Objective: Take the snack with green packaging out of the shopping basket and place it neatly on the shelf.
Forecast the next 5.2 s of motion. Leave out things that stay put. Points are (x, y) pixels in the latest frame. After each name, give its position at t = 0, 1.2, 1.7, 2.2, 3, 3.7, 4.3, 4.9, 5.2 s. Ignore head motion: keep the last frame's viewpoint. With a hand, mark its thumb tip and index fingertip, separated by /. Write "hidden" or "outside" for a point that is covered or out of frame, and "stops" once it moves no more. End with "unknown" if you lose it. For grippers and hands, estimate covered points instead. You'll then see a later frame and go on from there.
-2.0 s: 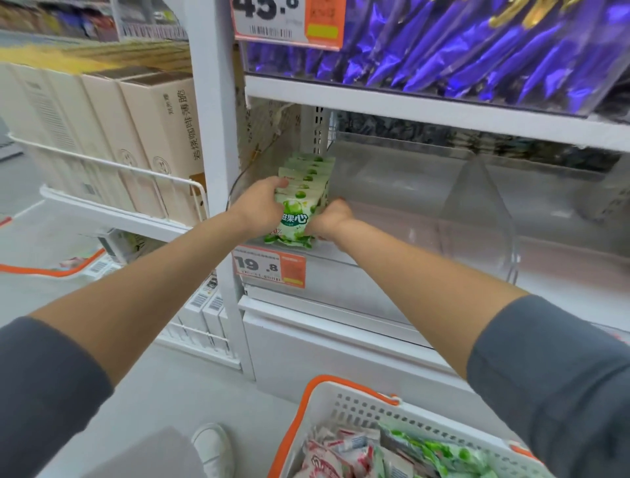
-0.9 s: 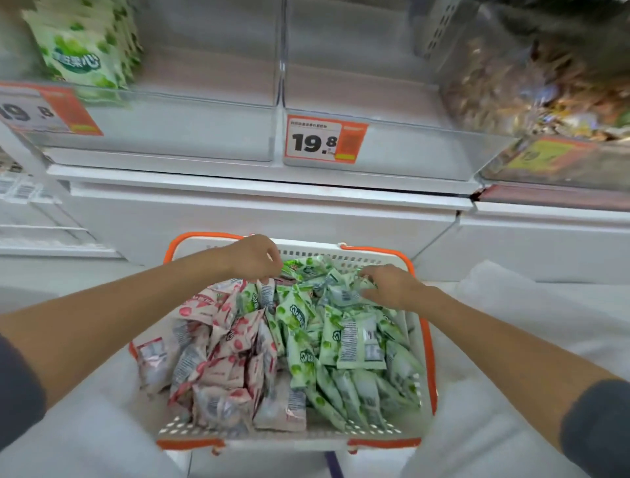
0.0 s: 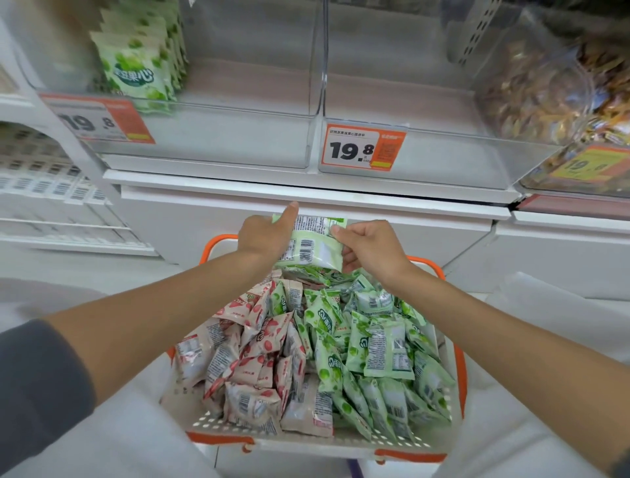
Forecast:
green snack packet: (310, 242) (288, 212) (137, 31) (146, 86) (138, 78) (126, 71) stops
green snack packet: (388, 348) (388, 348) (388, 348) (388, 348) (388, 348) (388, 348) (344, 264) (318, 219) (303, 195)
left hand: (294, 198)/(286, 241) (288, 187)/(285, 197) outside/(112, 21) (86, 52)/(114, 28) (116, 57)/(119, 45) (298, 265)/(299, 261) (342, 240)/(336, 265) (308, 191)/(318, 228) (296, 166)/(295, 196)
right hand: (333, 231)/(335, 251) (296, 221)/(293, 213) (151, 48)/(156, 45) (147, 109)/(165, 95) (171, 79)/(160, 64) (374, 315)/(380, 314) (353, 281)/(351, 264) (321, 212)/(325, 224) (307, 182)/(302, 198)

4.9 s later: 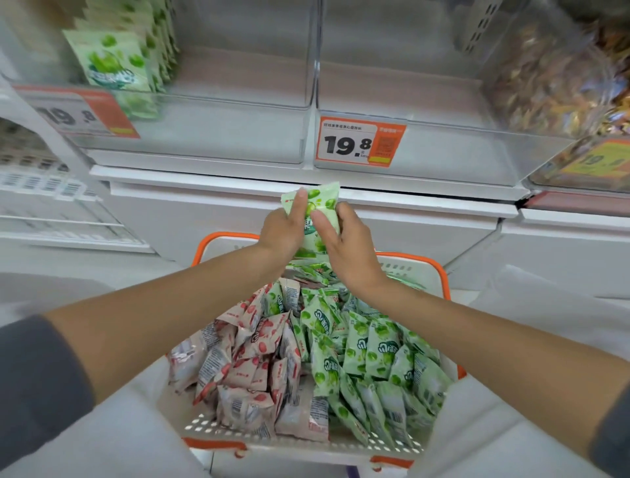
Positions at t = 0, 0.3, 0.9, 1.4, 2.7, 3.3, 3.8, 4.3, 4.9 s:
green snack packet: (312, 219) (293, 194) outside (104, 72) (96, 64) stops
green snack packet: hidden hidden hidden hidden (318, 273) (302, 227) (271, 197) (103, 20) (97, 78)
left hand: (303, 188)/(314, 227) (289, 162)/(289, 194) outside (67, 20)/(89, 17) (296, 265)/(301, 269) (303, 205)/(306, 222) (253, 159)/(249, 208) outside (55, 49)/(59, 4)
right hand: (315, 211)/(321, 223) (301, 179)/(296, 196) (110, 31)/(113, 13) (111, 90)/(129, 82) (347, 292)/(317, 275) (296, 222)/(302, 224) (283, 164)/(295, 207) (119, 48)/(132, 35) (125, 99)/(142, 93)

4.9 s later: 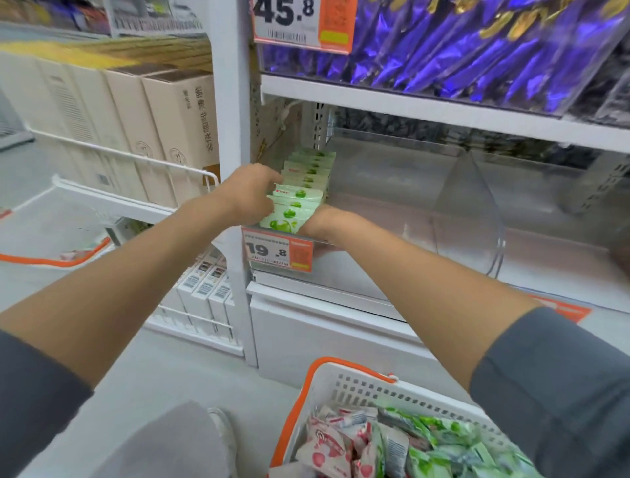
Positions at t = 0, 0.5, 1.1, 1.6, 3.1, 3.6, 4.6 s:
green snack packet: hidden hidden (440, 440) (451, 421) (287, 222) stops
left hand: (270, 201)/(279, 173) (273, 204)/(279, 189) (419, 400)/(422, 406) (434, 429)/(432, 386) (263, 211)/(268, 199) (382, 362)/(388, 362) (462, 393)/(455, 399)
right hand: (297, 236)/(305, 229) (316, 233)/(322, 229) (471, 421)/(452, 413) (459, 404)/(445, 395) (308, 231)/(315, 218) (436, 371)/(421, 366) (487, 370)/(468, 392)

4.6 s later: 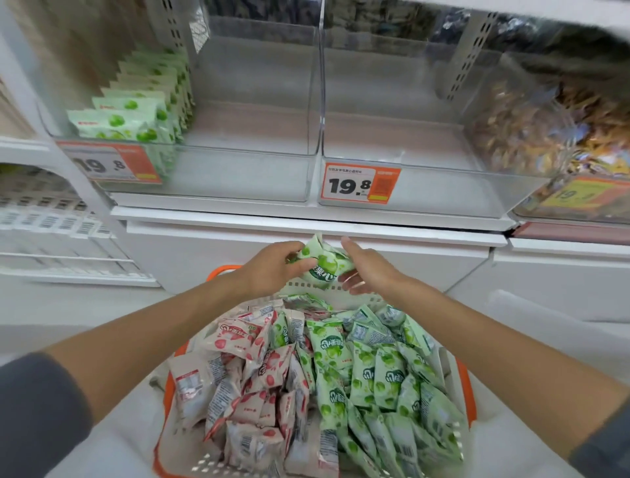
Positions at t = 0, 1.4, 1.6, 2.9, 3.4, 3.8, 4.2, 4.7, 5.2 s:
green snack packet: (323, 262) (75, 120) (79, 122) (89, 119) (151, 136) (129, 126) (108, 133) stops
green snack packet: (329, 342) (329, 342) (329, 342) (329, 342) (329, 342) (329, 342) (329, 342) (322, 339) (318, 307)
left hand: (317, 263)/(312, 269) (74, 102)/(83, 95) (77, 110)/(85, 106) (69, 89)/(82, 89) (127, 105)/(135, 109) (127, 106)/(130, 119) (223, 182)/(230, 195) (280, 298)/(278, 311) (291, 303)/(289, 297)
right hand: (340, 241)/(333, 263) (118, 120)/(126, 137) (112, 124)/(117, 133) (112, 144)/(141, 138) (189, 81)/(181, 116) (141, 103)/(129, 128) (256, 168)/(245, 179) (338, 343)/(320, 313) (333, 297)/(343, 297)

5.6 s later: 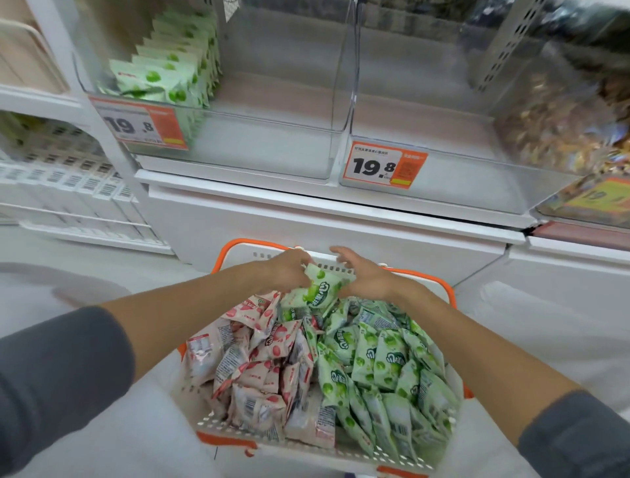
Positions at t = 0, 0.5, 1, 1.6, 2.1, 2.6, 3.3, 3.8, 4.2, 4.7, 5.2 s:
green snack packet: (323, 290) (299, 194) (259, 55) (246, 56) (241, 37) stops
green snack packet: hidden hidden hidden hidden hidden hidden (331, 241) (295, 176) (257, 60) (246, 60) (238, 55)
left hand: (313, 284)/(315, 274) (283, 154)/(274, 184) (195, 22)/(200, 26) (202, 46)/(200, 22) (246, 84)/(233, 86) (290, 264)/(282, 272) (337, 226)/(340, 238) (283, 136)/(272, 183) (178, 23)/(179, 40) (183, 47)/(182, 59) (175, 25)/(175, 34)
right hand: (334, 297)/(330, 261) (301, 213)/(298, 201) (255, 70)/(268, 65) (264, 74)/(276, 69) (261, 92)/(252, 89) (331, 298)/(346, 303) (344, 216)/(334, 241) (295, 178)/(303, 178) (249, 60)/(269, 55) (246, 71)/(279, 55) (248, 73)/(267, 63)

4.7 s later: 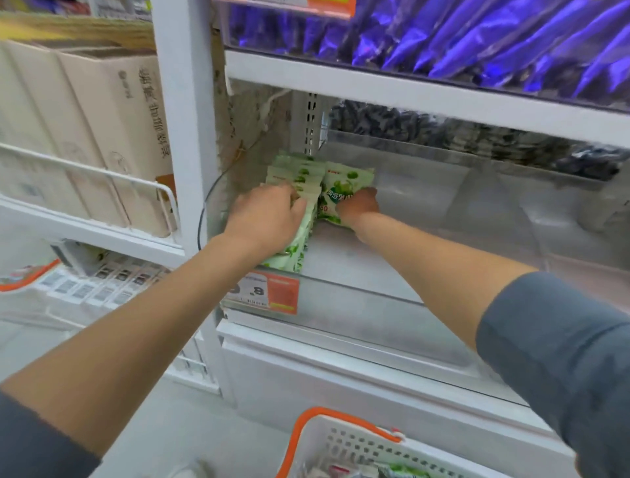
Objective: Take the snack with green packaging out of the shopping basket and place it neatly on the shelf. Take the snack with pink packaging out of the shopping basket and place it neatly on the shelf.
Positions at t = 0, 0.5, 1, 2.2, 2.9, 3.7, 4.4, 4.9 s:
green snack packet: outside outside outside outside (349, 207) (343, 207) (361, 222) (361, 222)
left hand: (301, 194)/(293, 201) (307, 181)/(300, 185) (446, 473)/outside (502, 417)/(491, 414) (295, 208)/(288, 199) (296, 189)/(290, 187) outside (452, 419)/(426, 463)
right hand: (344, 206)/(378, 192) (356, 215)/(372, 203) (486, 476)/(462, 470) (516, 462)/(498, 434) (348, 215)/(381, 198) (345, 217)/(372, 207) outside outside/(456, 472)

